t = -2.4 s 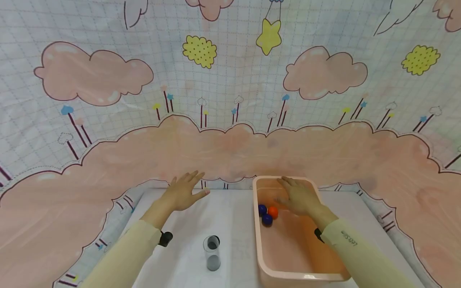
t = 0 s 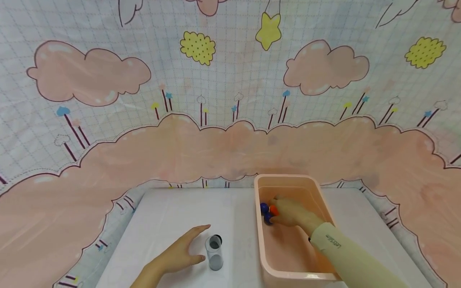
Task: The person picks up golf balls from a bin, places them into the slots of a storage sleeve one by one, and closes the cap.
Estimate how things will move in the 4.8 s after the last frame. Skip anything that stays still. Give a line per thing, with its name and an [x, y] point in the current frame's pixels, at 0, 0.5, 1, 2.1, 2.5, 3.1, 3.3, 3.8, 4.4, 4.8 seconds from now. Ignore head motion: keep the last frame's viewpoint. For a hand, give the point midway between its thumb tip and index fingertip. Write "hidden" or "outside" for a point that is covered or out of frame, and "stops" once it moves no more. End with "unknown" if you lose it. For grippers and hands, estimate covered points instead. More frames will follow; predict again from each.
clear plastic tube sleeve: [215, 253] [215, 252] [215, 253] [215, 253] [215, 249] [217, 239] [217, 236] [219, 234] [222, 232] [222, 231]
blue golf ball: [268, 218] [268, 218] hidden hidden [269, 211] [275, 204] stops
left hand: [204, 240] [214, 247] [217, 250] [217, 255] [217, 251] [219, 239] [217, 238] [220, 233] [223, 230] [224, 229]

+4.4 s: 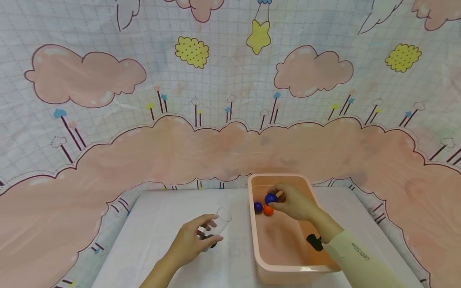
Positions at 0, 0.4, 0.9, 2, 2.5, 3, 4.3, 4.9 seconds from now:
clear plastic tube sleeve: [215, 229] [216, 227] [220, 223] [224, 224] stops
blue golf ball: [271, 199] [269, 199] [260, 204] [245, 211] [242, 215] [240, 215] [212, 232] [213, 234]
left hand: [217, 227] [217, 226] [219, 227] [224, 226] stops
right hand: [263, 200] [261, 200] [252, 204] [238, 212] [234, 214] [232, 215] stops

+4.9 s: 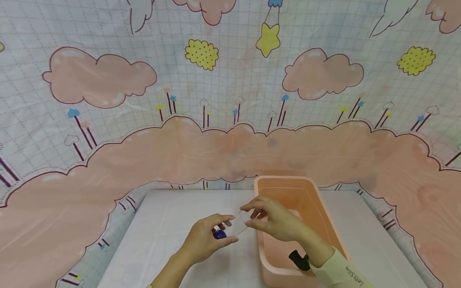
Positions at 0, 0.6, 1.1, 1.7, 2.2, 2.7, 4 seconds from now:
right hand: [238, 217] [244, 213] [254, 202] [263, 196] [266, 199] [267, 202] [268, 216]

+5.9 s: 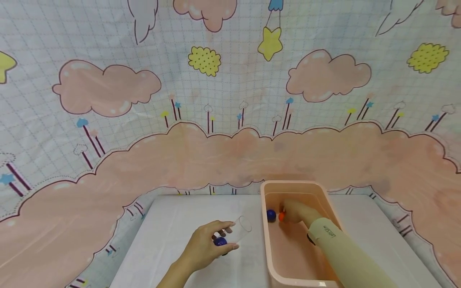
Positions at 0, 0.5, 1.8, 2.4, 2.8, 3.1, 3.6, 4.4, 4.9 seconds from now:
orange golf ball: [282, 216] [281, 211] [274, 209] [268, 213] [261, 218] [257, 220] [253, 222] [251, 224] [249, 225]
right hand: [276, 218] [274, 214] [266, 210] [260, 214] [254, 218] [250, 220] [246, 222] [244, 226] [243, 227]

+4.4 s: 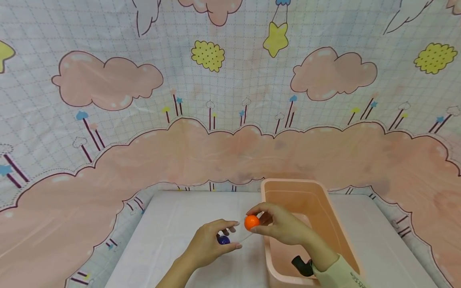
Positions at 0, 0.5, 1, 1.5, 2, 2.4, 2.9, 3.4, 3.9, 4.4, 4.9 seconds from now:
orange golf ball: [251, 222] [250, 223] [250, 222] [233, 235] stops
right hand: [244, 224] [243, 225] [243, 223] [243, 223] [242, 225] [243, 225] [245, 222] [255, 211] [263, 204] [265, 202] [262, 201]

